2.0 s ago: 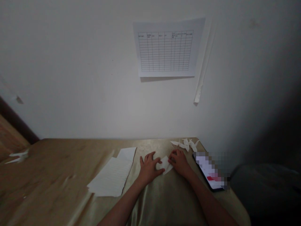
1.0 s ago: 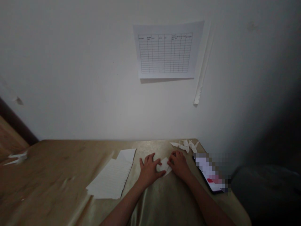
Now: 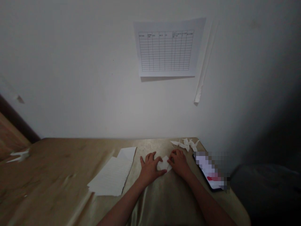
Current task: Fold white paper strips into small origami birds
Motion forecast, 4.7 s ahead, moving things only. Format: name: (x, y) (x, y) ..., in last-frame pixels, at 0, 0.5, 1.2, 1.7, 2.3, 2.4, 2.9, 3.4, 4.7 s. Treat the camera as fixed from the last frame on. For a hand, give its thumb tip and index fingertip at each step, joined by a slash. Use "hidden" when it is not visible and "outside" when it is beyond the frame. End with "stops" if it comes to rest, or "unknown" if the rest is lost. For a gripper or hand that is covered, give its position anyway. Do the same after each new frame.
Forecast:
right hand: (169, 160)/(169, 160) (169, 160)/(169, 160) (171, 160)/(170, 160) (171, 161)/(170, 160) (168, 168)/(171, 161) (168, 168)/(171, 161) (170, 163)/(168, 162) (169, 161)/(167, 162) (171, 164)/(169, 163)

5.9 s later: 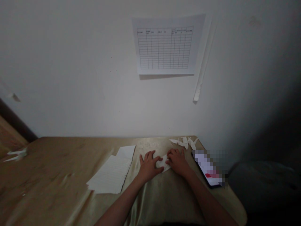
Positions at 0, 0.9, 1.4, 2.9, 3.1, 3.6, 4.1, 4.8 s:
right hand: (167, 161)/(167, 160) (167, 161)/(166, 161) (168, 160)/(167, 159) (170, 157)/(170, 157) (171, 156)/(170, 157) (170, 158)/(170, 158) (171, 157)/(170, 157) (169, 162)/(170, 159)

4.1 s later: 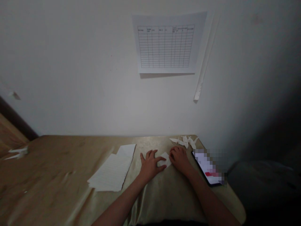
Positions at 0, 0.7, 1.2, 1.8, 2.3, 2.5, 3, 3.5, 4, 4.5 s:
left hand: (165, 167)/(165, 160) (165, 167)/(165, 160) (163, 167)/(165, 160) (162, 167)/(165, 160) (161, 166)/(163, 159) (161, 167)/(163, 159) (158, 164)/(161, 160) (160, 162)/(160, 162) stops
right hand: (171, 156)/(170, 155) (169, 161)/(170, 157) (167, 163)/(170, 158) (164, 169)/(169, 157) (167, 161)/(167, 156) (166, 160)/(166, 158) (167, 161)/(165, 155) (167, 161)/(163, 161) (165, 164)/(165, 165) (166, 163)/(163, 161)

